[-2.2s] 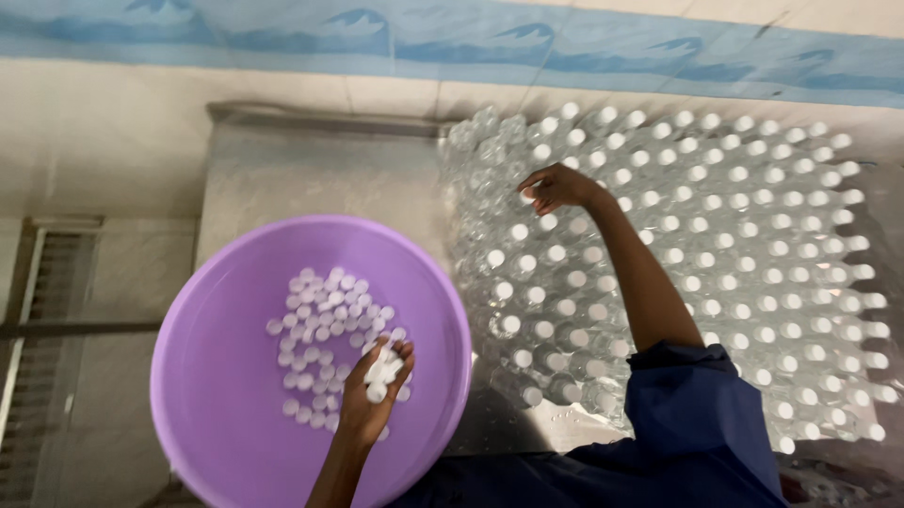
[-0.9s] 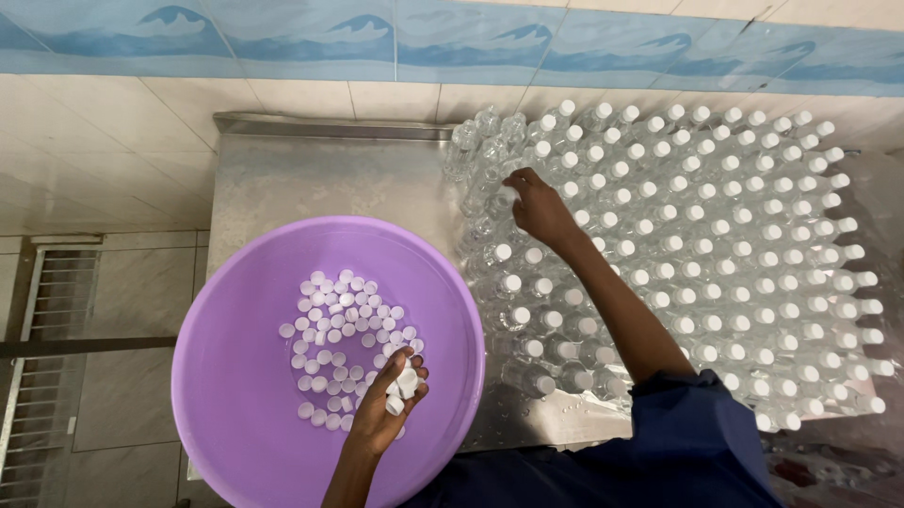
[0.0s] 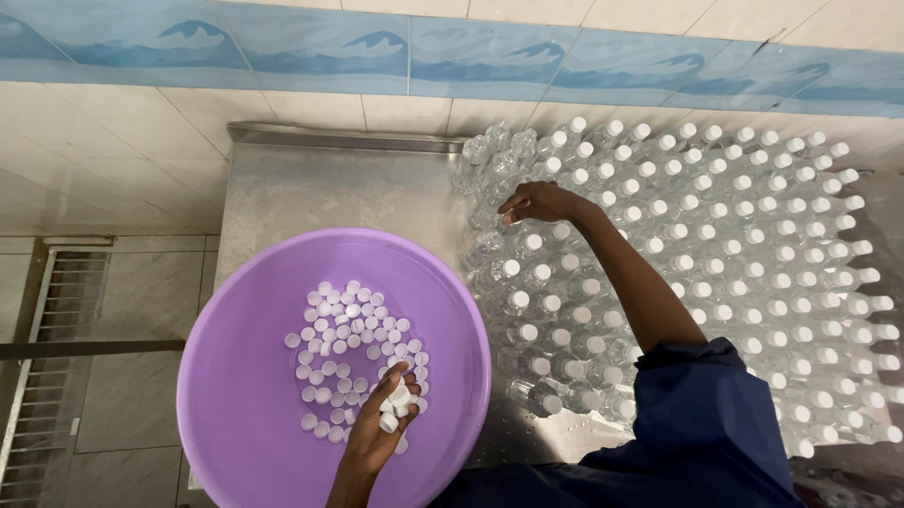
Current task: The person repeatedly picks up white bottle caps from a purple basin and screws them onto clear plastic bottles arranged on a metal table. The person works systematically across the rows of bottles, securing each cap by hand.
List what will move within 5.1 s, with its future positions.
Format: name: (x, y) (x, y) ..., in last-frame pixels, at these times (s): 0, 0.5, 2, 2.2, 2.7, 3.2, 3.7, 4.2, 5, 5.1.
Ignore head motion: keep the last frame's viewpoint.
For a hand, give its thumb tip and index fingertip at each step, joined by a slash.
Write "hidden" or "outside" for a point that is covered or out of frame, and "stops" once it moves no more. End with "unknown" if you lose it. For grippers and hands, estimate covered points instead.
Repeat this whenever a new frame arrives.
handful of white bottle caps: (395, 405) (398, 401) (409, 402) (405, 405) (405, 405) (406, 401) (402, 401) (408, 386) (420, 392) (409, 396)
white bottle cap: hidden hidden hidden hidden hidden hidden hidden hidden (527, 199) (540, 177)
left hand: (398, 376)/(406, 364) (399, 371)/(406, 359) (416, 377)/(429, 351) (409, 378)/(423, 353) (410, 379)/(424, 354) (409, 375)/(421, 351) (406, 375)/(418, 352) (406, 356)/(417, 343) (422, 364)/(421, 355) (410, 367)/(411, 358)
right hand: (507, 218)/(500, 214) (508, 214)/(498, 213) (500, 243)/(496, 219) (492, 249)/(491, 230) (497, 253)/(482, 239) (495, 254)/(486, 244) (491, 249)/(486, 242) (454, 293)/(448, 279) (523, 222)/(517, 193) (539, 196)/(532, 166)

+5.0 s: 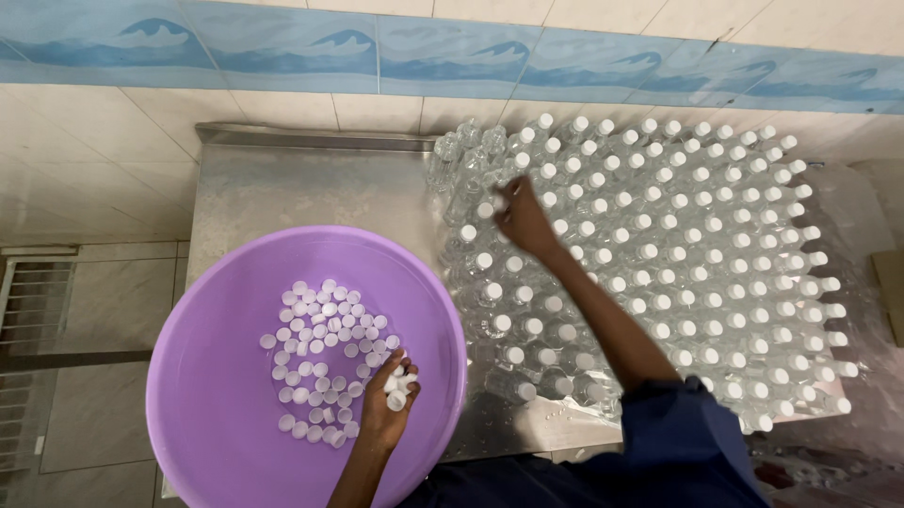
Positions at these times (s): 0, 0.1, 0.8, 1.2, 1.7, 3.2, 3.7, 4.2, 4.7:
handful of white bottle caps: (398, 388) (388, 393) (384, 396) (386, 395) (395, 381) (381, 409) (384, 403) (387, 390) (410, 377)
white bottle cap: (499, 195) (511, 173) (497, 175) (498, 182) hidden (501, 175) stops
left hand: (400, 360)/(399, 351) (388, 363)/(389, 355) (381, 369)/(382, 361) (383, 365)/(385, 359) (386, 345)/(404, 333) (376, 377)/(382, 377) (380, 372)/(385, 371) (381, 357)/(387, 356) (359, 329)/(407, 326)
right hand: (495, 217)/(488, 189) (510, 192)/(503, 163) (493, 183)/(489, 177) (495, 182)/(488, 178) (471, 199)/(468, 188) (486, 149)/(490, 130) (490, 132)/(489, 133) (491, 130)/(489, 131) (399, 362)/(398, 350)

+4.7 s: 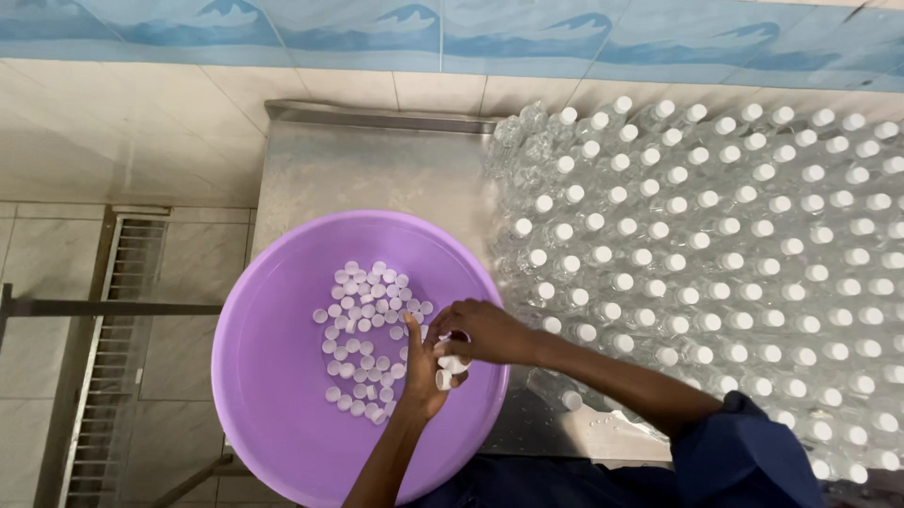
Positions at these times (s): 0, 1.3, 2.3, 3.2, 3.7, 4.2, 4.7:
handful of white bottle caps: (449, 368) (423, 376) (427, 365) (411, 381) (414, 370) (411, 363) (416, 361)
white bottle cap: (439, 343) (543, 142) stops
left hand: (402, 316)/(450, 317) (426, 357)/(432, 347) (408, 330)/(451, 331) (411, 356)/(419, 351) (410, 348)/(419, 348) (402, 344)/(412, 347) (412, 340)/(429, 333)
right hand: (439, 355)/(439, 341) (547, 143)/(538, 139) (442, 320)/(435, 309) (528, 176)/(531, 162) (528, 171)/(525, 170) (539, 167)/(524, 167) (461, 270)/(452, 251)

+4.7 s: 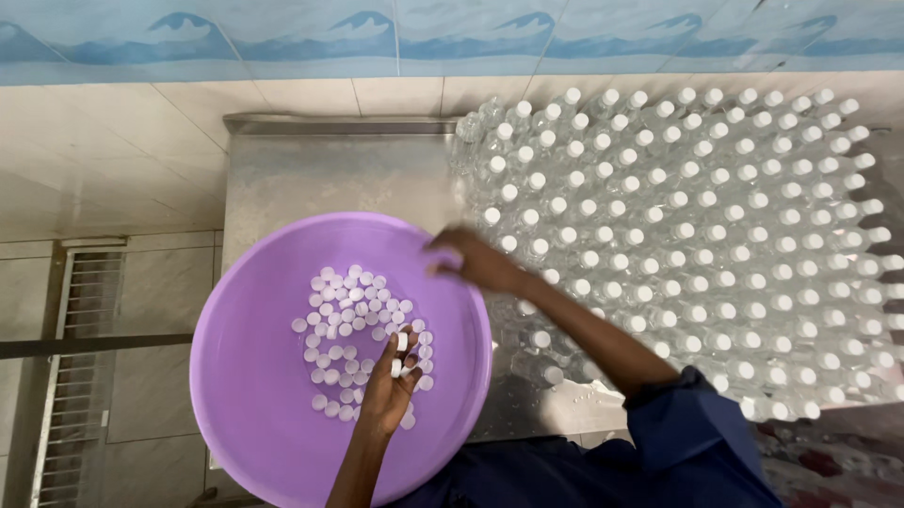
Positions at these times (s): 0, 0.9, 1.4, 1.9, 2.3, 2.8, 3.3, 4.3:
handful of white bottle caps: (400, 357) (386, 384) (394, 370) (397, 364) (402, 367) (436, 357) (347, 372) hidden
white bottle cap: (401, 341) (493, 94) (488, 95) (490, 98) (494, 105) stops
white bottle cap: hidden hidden hidden hidden (383, 345) (413, 319) (439, 238) (476, 117)
left hand: (394, 337)/(410, 329) (373, 356)/(386, 359) (394, 356)/(388, 349) (392, 350)/(388, 348) (376, 336)/(403, 340) (392, 317)/(429, 343) (343, 364)/(342, 352) (238, 394)/(205, 374)
right hand: (435, 263)/(425, 246) (494, 112)/(493, 91) (487, 99)/(489, 100) (489, 103)/(490, 107) (483, 104)/(487, 96) (425, 314)/(411, 310) (421, 276)/(401, 275) (474, 123)/(476, 112)

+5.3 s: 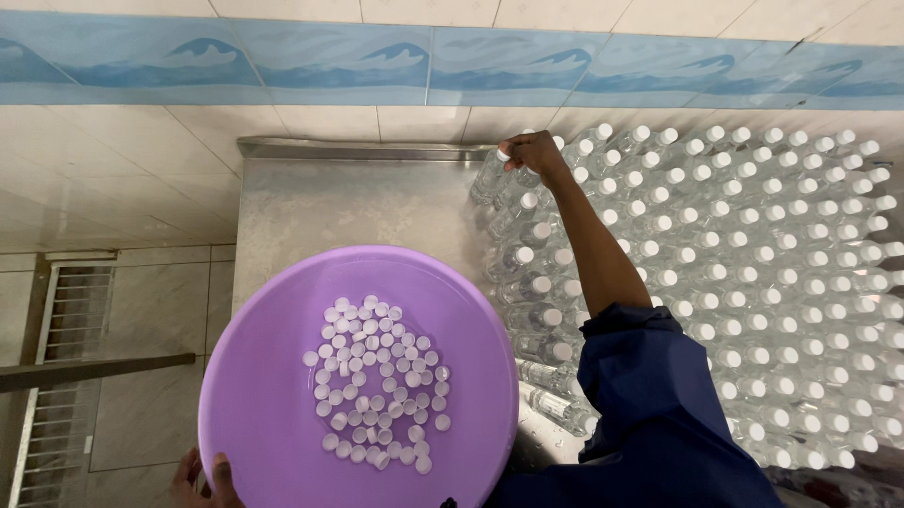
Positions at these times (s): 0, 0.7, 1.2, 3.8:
purple plastic basin: (359, 392) (358, 403) (167, 503) hidden
clear plastic bottle: (555, 408) hidden hidden (496, 441)
left hand: (221, 453)/(192, 451) (252, 483)/(213, 448) outside (228, 497)/(229, 433)
right hand: (508, 149)/(502, 147) (487, 348)/(482, 331) (476, 434)/(464, 421) (486, 434)/(477, 426)

